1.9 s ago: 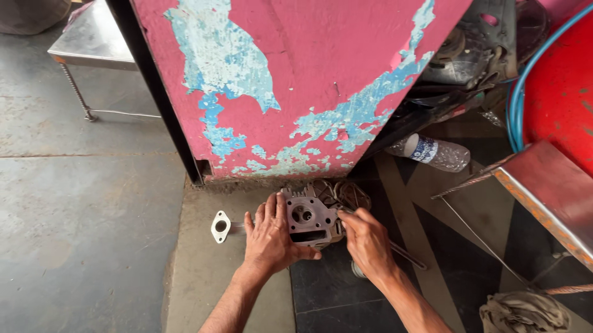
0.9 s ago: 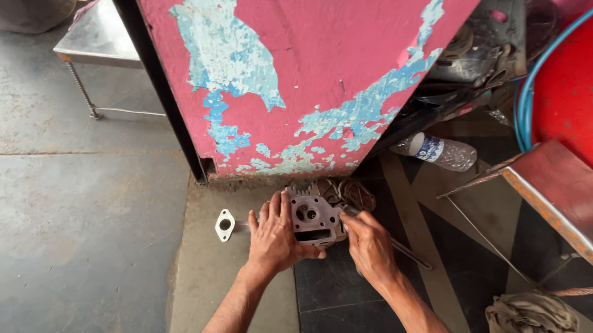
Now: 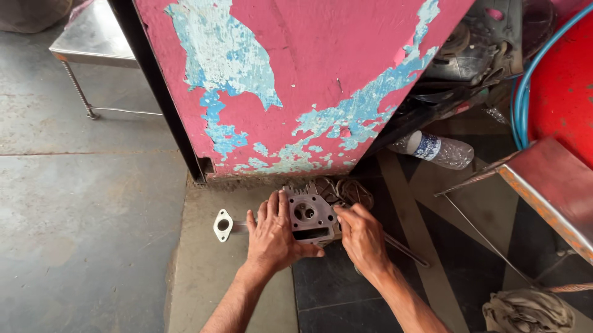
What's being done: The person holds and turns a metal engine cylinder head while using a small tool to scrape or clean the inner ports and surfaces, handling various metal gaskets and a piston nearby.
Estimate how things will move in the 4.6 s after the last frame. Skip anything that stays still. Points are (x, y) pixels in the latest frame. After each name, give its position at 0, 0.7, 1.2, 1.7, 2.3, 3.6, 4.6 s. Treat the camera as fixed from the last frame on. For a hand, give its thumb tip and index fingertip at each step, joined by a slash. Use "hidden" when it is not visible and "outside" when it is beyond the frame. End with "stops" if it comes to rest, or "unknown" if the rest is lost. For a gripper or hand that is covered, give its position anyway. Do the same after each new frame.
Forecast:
small flat metal scraper blade: (341, 207) (351, 212) (366, 206) (360, 198) (355, 198) stops
right hand: (340, 217)/(336, 206) (361, 217)/(355, 211) (364, 205)/(358, 206) (357, 201)/(368, 182) (353, 201)/(361, 184) (353, 203)/(365, 188) (350, 203)/(365, 195)

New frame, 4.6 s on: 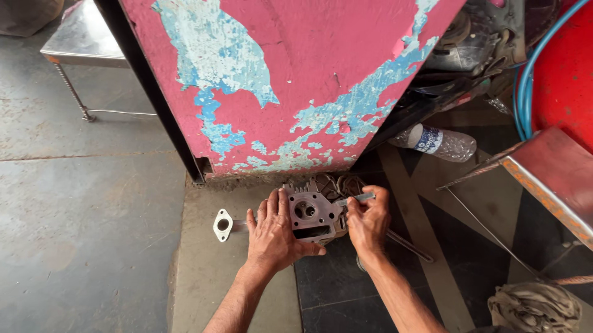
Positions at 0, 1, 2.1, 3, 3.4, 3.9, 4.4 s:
small flat metal scraper blade: (355, 199) (342, 207) (336, 200) (358, 207) (364, 195) (355, 190) (351, 192)
right hand: (350, 200)/(364, 191) (339, 214)/(338, 203) (334, 208)/(334, 199) (372, 208)/(365, 205) (365, 192)/(359, 195) (351, 193)/(354, 192) (348, 194)/(351, 194)

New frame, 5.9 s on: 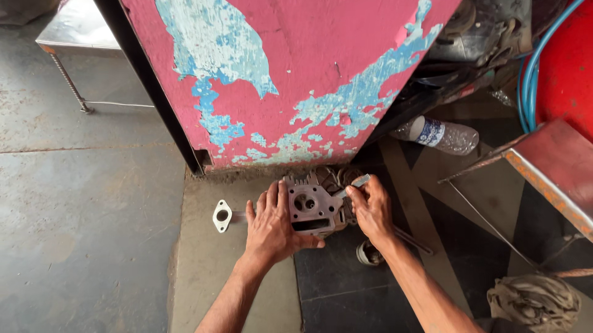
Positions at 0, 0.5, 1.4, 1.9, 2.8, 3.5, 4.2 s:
small flat metal scraper blade: (351, 187) (352, 189) (351, 191) (365, 185) (349, 188) stops

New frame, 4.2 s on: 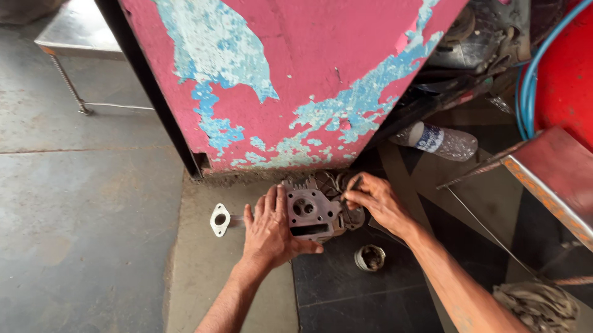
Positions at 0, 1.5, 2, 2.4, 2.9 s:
small flat metal scraper blade: (350, 190) (352, 208) (349, 207) stops
right hand: (346, 192)/(348, 191) (353, 207)/(349, 205) (350, 212)/(349, 206) stops

